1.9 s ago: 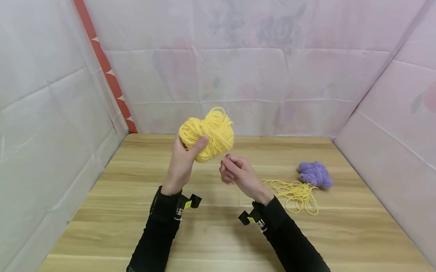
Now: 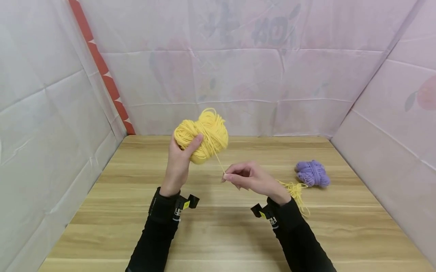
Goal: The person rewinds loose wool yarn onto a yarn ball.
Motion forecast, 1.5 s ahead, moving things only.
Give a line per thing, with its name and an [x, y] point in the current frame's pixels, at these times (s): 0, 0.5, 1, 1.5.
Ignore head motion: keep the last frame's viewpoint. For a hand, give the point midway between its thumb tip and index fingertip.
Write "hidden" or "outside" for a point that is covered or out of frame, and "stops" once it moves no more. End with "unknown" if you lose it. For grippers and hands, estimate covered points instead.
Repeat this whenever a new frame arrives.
yellow yarn ball with loose tail: [202, 137] [211, 142] [228, 173] [220, 165]
left hand: [202, 132] [212, 138] [233, 165] [229, 161]
right hand: [232, 181] [235, 176] [251, 163] [254, 154]

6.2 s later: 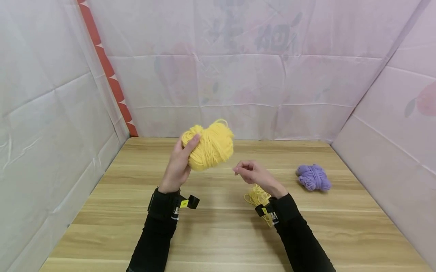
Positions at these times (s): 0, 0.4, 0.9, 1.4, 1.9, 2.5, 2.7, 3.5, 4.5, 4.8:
yellow yarn ball with loose tail: [208, 145] [225, 179] [220, 172] [213, 151] [203, 139] [202, 139] [204, 139] [224, 171] [220, 170] [219, 160]
left hand: [205, 135] [233, 166] [230, 164] [212, 145] [199, 135] [197, 133] [199, 134] [230, 161] [229, 162] [222, 151]
right hand: [242, 174] [249, 165] [254, 160] [246, 170] [238, 185] [237, 187] [238, 184] [251, 173] [244, 171] [241, 174]

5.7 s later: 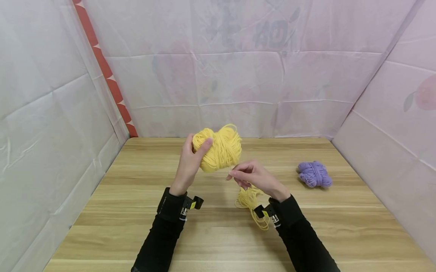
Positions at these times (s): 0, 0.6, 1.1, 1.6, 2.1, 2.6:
yellow yarn ball with loose tail: [217, 149] [207, 141] [196, 137] [194, 139] [211, 172] [211, 178]
left hand: [214, 140] [200, 132] [189, 128] [187, 129] [216, 156] [226, 170]
right hand: [237, 179] [236, 182] [238, 184] [244, 183] [260, 169] [259, 162]

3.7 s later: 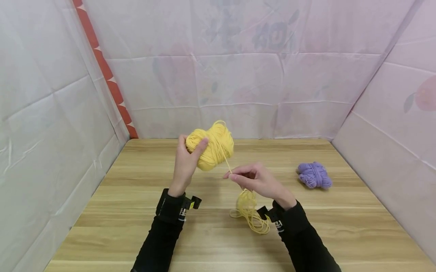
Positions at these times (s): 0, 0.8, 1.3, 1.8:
yellow yarn ball with loose tail: [211, 146] [219, 153] [224, 185] [214, 163]
left hand: [208, 141] [215, 143] [233, 171] [221, 156]
right hand: [236, 180] [241, 181] [253, 172] [257, 162]

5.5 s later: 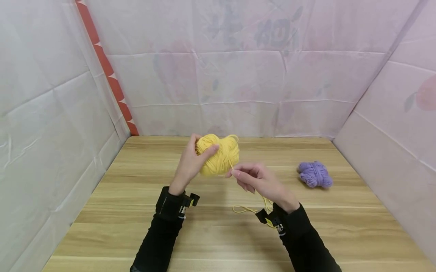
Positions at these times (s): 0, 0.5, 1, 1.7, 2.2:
yellow yarn ball with loose tail: [217, 155] [212, 146] [213, 147] [219, 168] [213, 174]
left hand: [219, 146] [209, 139] [209, 139] [222, 152] [223, 164]
right hand: [238, 177] [231, 188] [230, 186] [250, 174] [267, 159]

